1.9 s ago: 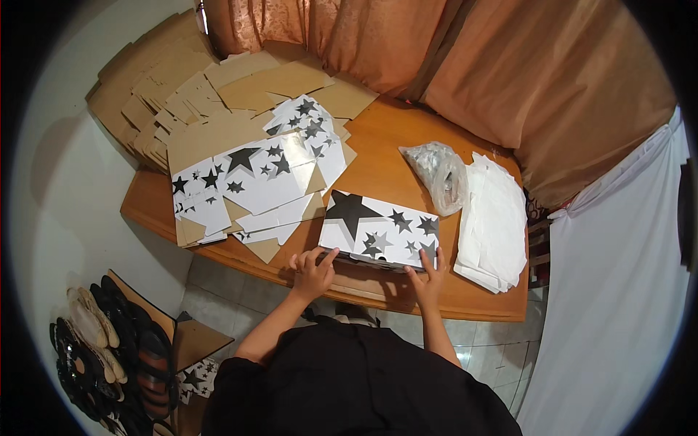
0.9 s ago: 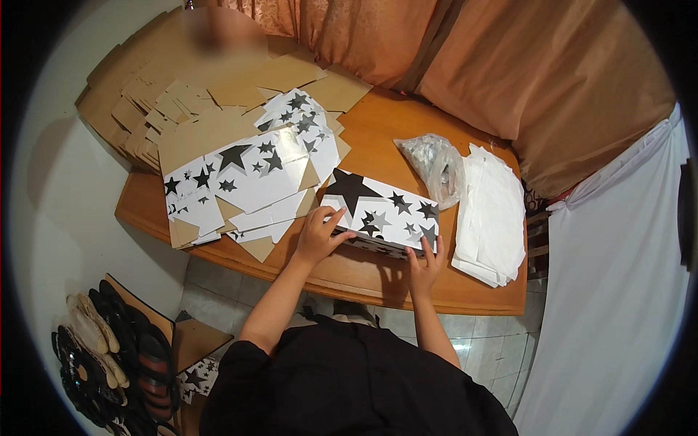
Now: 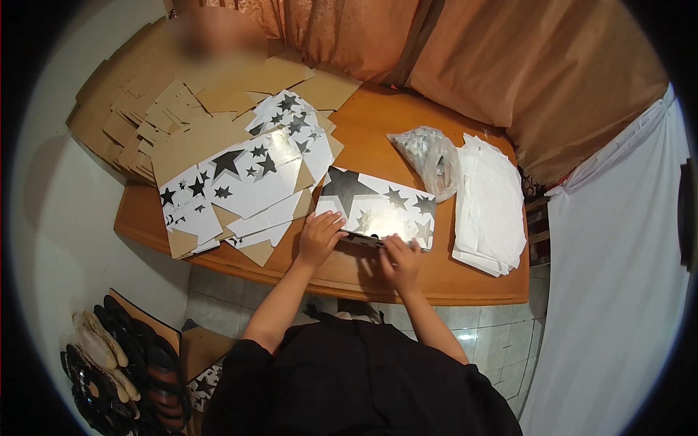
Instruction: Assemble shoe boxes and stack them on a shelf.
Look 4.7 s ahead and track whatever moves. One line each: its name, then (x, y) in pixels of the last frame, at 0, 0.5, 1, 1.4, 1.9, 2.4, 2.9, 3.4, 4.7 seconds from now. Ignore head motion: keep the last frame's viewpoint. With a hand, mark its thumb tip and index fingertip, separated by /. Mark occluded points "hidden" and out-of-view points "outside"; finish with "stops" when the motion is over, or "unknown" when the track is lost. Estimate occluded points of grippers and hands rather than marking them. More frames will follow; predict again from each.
star-patterned shoe box: (376, 208) (377, 209) (377, 209) (376, 209) (374, 210) (373, 213) (374, 238) outside hidden
left hand: (345, 235)/(344, 221) (346, 234)/(345, 220) (352, 235)/(348, 221) (363, 238)/(361, 220) (359, 239)/(359, 221) (364, 260)/(340, 242) (383, 286)/(337, 271) outside unknown
right hand: (386, 249)/(389, 238) (373, 243)/(374, 238) (379, 244)/(379, 240) (381, 241)/(387, 231) (413, 227)/(418, 218) (434, 192)/(426, 191) (443, 264)/(421, 233) unknown

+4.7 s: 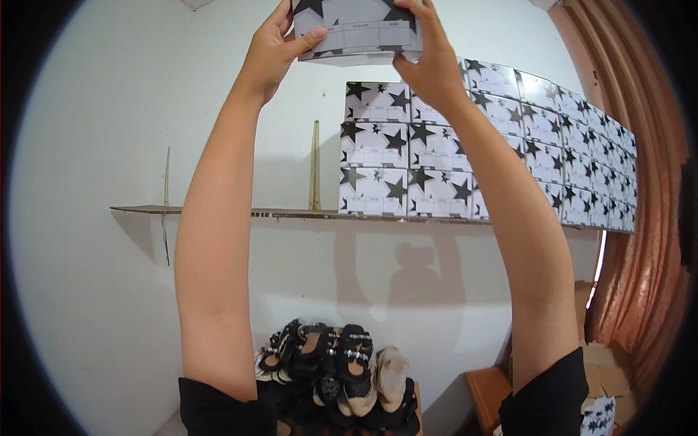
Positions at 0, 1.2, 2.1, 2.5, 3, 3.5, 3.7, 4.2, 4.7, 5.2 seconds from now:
star-patterned shoe box: (358, 27) (378, 65) hidden hidden hidden hidden hidden hidden hidden hidden
star-patterned shoe box: (597, 417) (597, 417) (597, 417) (597, 417) (555, 420) (555, 421) (558, 416) (562, 411) (577, 427) hidden
left hand: (329, 29)/outside (367, 83)/(358, 67) (344, 397)/(351, 390) (427, 431)/(436, 427) outside/(490, 434) outside/(485, 431) outside/(496, 426) outside/(539, 410) outside (610, 386)/(614, 387)
right hand: (403, 55)/outside (394, 106)/(404, 82) (429, 390)/(439, 378) (491, 414)/(500, 406) outside outside outside outside unknown

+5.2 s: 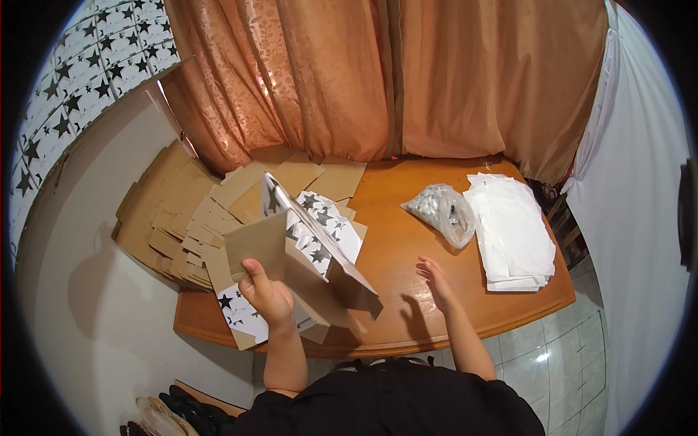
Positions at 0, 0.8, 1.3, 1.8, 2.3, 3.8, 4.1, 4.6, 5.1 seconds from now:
star-patterned shoe box: (305, 262) (410, 287) (424, 303) (404, 301) (408, 302) (412, 279) stops
left hand: (242, 264)/(257, 246) (326, 289)/(341, 267) (362, 294)/(371, 304) (336, 281)/(349, 285) (334, 290)/(347, 289) (360, 306)/(354, 279) (366, 301)/(358, 277) (374, 295)/(374, 279) (387, 299)/(380, 284)
right hand: (425, 263)/(417, 258) (447, 259)/(438, 266) (455, 273)/(447, 279) (440, 280)/(440, 278) (443, 284)/(441, 285) (460, 275)/(467, 251) (471, 271)/(470, 250) (466, 271)/(471, 246) (453, 272)/(455, 254)

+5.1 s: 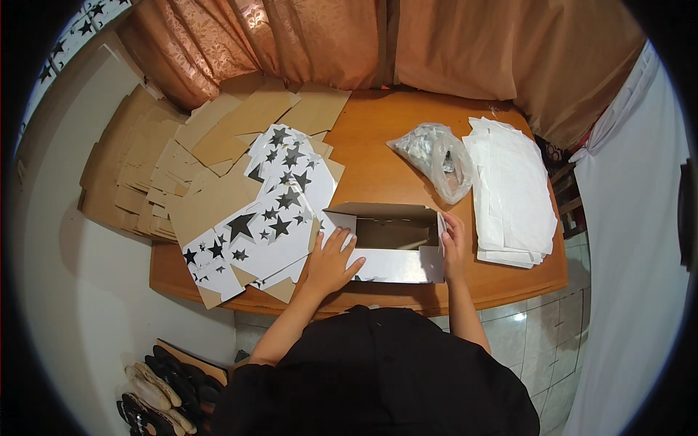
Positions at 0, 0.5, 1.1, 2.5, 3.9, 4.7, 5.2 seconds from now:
left hand: (359, 258)/(353, 239) (356, 261)/(353, 243) (357, 244)/(343, 215) (309, 281)/(322, 277) unknown
right hand: (440, 237)/(446, 214) (423, 245)/(446, 214) (419, 244)/(439, 220) (445, 274)/(448, 262) (379, 293)/(388, 261) (438, 273)/(441, 258) (445, 256)/(451, 243)

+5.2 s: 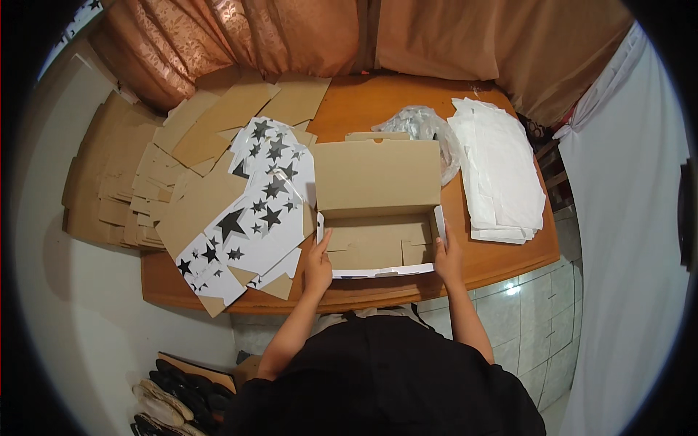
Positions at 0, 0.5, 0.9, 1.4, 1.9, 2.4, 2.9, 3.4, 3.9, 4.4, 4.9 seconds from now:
white tissue paper sheet: (499, 167) (499, 167) (499, 167) (507, 172) (525, 180) (537, 219) (446, 162) (381, 202) (384, 220) stops
left hand: (328, 252)/(330, 232) (346, 281)/(348, 269) (346, 276)/(346, 264) (425, 242)/(427, 235) (472, 248)/(476, 238) (505, 213)/(508, 207) (402, 158)/(394, 155) (311, 165)/(306, 163) (338, 179)/(330, 175) (343, 181)/(329, 175) (394, 250)/(410, 233)
right hand: (439, 238)/(444, 224) (404, 277)/(408, 271) (412, 274)/(416, 267) (495, 227)/(499, 219) (503, 228)/(504, 224) (552, 234)/(566, 219) (495, 229)/(486, 215) (437, 234)/(444, 250) (429, 242)/(437, 244) (422, 244)/(432, 250) (426, 247)/(440, 240)

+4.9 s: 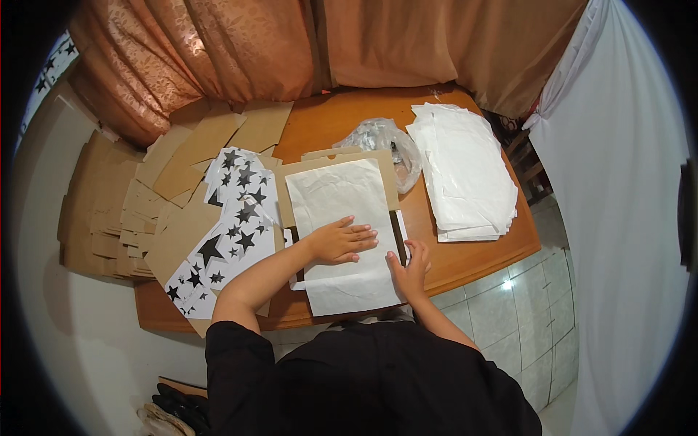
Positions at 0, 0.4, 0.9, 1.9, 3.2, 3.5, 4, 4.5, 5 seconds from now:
white tissue paper sheet: (345, 237) (352, 245) stops
small silica gel packet: hidden hidden hidden hidden hidden hidden (412, 161) (342, 255) (342, 255)
left hand: (359, 260)/(374, 243) (358, 262)/(374, 249) (361, 265)/(368, 255) (344, 257)/(339, 233) (338, 253)/(334, 245) (340, 263)/(335, 256) (346, 263)/(337, 262) (339, 259)/(333, 255) (342, 288)/(338, 281)
right hand: (391, 254)/(405, 246) (419, 261)/(425, 252) (418, 257)/(420, 251) (372, 238)/(373, 208) (406, 161)/(404, 156) (396, 167)/(395, 163) (410, 168)/(409, 164) (373, 200)/(385, 172) (403, 165)/(401, 160)

